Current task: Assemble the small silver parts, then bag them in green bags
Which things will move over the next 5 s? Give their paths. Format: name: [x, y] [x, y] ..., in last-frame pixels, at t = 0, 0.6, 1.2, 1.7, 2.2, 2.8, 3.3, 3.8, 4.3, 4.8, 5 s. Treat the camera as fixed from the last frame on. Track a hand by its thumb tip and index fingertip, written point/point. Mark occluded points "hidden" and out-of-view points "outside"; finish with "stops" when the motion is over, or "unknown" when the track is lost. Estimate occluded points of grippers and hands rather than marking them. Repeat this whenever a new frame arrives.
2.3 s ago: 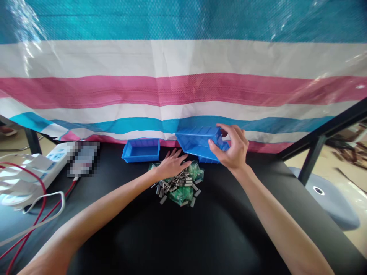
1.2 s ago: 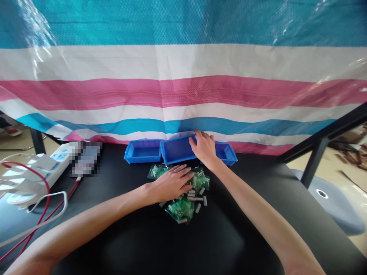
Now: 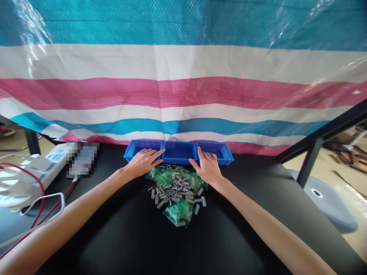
pile of small silver parts: [177, 190] [177, 190] [178, 186] [178, 182] [175, 182] [175, 180] [179, 182] [175, 186] [173, 184] [174, 180] [175, 180]
bundle of green plastic bags: [178, 212] [178, 212] [177, 203] [178, 200] [177, 199] [178, 200] [177, 201] [175, 202] [177, 200] [176, 193] [175, 193]
left hand: [161, 161]/[165, 150] [162, 160]/[167, 153] [175, 212]/[177, 180] [172, 207]/[172, 174] [166, 204]/[167, 174] [173, 185]/[173, 170] [169, 179]/[171, 176] [162, 205]/[167, 172] [167, 209]/[168, 173] [172, 200]/[172, 171] [171, 196]/[173, 172]
right hand: [192, 158]/[197, 148] [192, 158]/[196, 148] [179, 207]/[181, 177] [180, 212]/[185, 179] [181, 212]/[183, 179] [178, 186]/[178, 170] [184, 172]/[183, 172] [184, 204]/[186, 173] [179, 213]/[181, 176] [179, 197]/[181, 173] [179, 198]/[180, 173]

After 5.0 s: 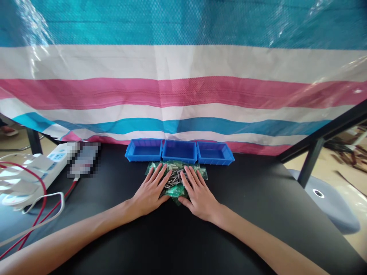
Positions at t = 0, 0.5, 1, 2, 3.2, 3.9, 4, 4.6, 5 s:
pile of small silver parts: [175, 179] [174, 181] [177, 180] [170, 185] stops
left hand: [171, 195]/[173, 171] [171, 195]/[173, 170] [172, 207]/[176, 177] [175, 159]/[173, 159] [169, 162]/[163, 168] [175, 164]/[168, 168] [174, 164]/[168, 169] [171, 165]/[170, 166] [174, 167]/[169, 168]
right hand: [179, 197]/[180, 172] [181, 195]/[179, 175] [182, 197]/[177, 191] [184, 157]/[183, 157] [183, 166]/[182, 168] [185, 165]/[183, 165] [185, 165]/[183, 165] [182, 167]/[181, 166] [182, 167]/[182, 168]

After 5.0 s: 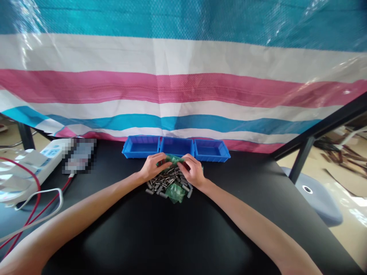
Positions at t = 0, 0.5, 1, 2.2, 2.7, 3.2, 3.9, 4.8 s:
small green plastic bag: [174, 160] [173, 160] [173, 161] [172, 160] [173, 158] [173, 160] [174, 159] [205, 140]
right hand: [179, 163]/[179, 164] [178, 164]/[177, 164] [177, 164]/[177, 165] [177, 164]/[177, 165] [179, 163]/[180, 165] [178, 164]/[178, 165] [178, 164]/[177, 158] [206, 142]/[206, 140]

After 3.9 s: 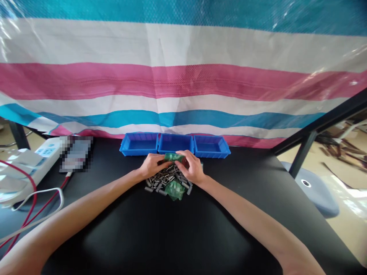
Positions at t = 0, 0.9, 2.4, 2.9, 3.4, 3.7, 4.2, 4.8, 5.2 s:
small green plastic bag: [173, 157] [204, 137] [203, 147] stops
left hand: [171, 163]/[169, 164] [167, 160]/[168, 162] [160, 170]/[153, 172] [168, 163]/[167, 164] [167, 161]/[167, 162] [166, 161]/[167, 162] [167, 160]/[166, 161] [169, 164]/[171, 159] [165, 159]/[166, 156]
right hand: [177, 162]/[176, 156] [206, 139]/[206, 136] [179, 169]/[177, 166] [179, 167]/[179, 166] [180, 164]/[179, 164] [182, 163]/[180, 163] [178, 163]/[180, 164] [174, 162]/[173, 162] [183, 158]/[180, 159]

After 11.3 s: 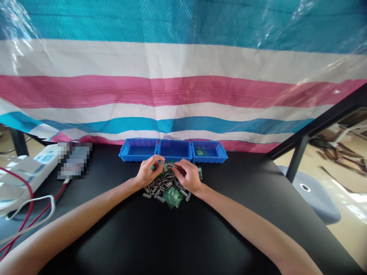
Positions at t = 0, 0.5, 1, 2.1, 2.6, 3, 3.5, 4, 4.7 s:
small silver part: [170, 165] [171, 165] [168, 161] [131, 141] hidden hidden hidden hidden hidden
left hand: [162, 164]/[164, 161] [167, 167]/[169, 163] [165, 163]/[166, 159] [130, 144]/[131, 143] [152, 147]/[149, 149] [165, 165]/[161, 163] [167, 162]/[165, 162] [167, 166]/[165, 165] [166, 164]/[161, 167]
right hand: [174, 168]/[173, 167] [174, 167]/[172, 165] [175, 166]/[171, 166] [175, 166]/[172, 167] [175, 166]/[172, 167] [175, 166]/[172, 167] [179, 165]/[178, 155] [176, 166]/[175, 165] [175, 166]/[176, 167]

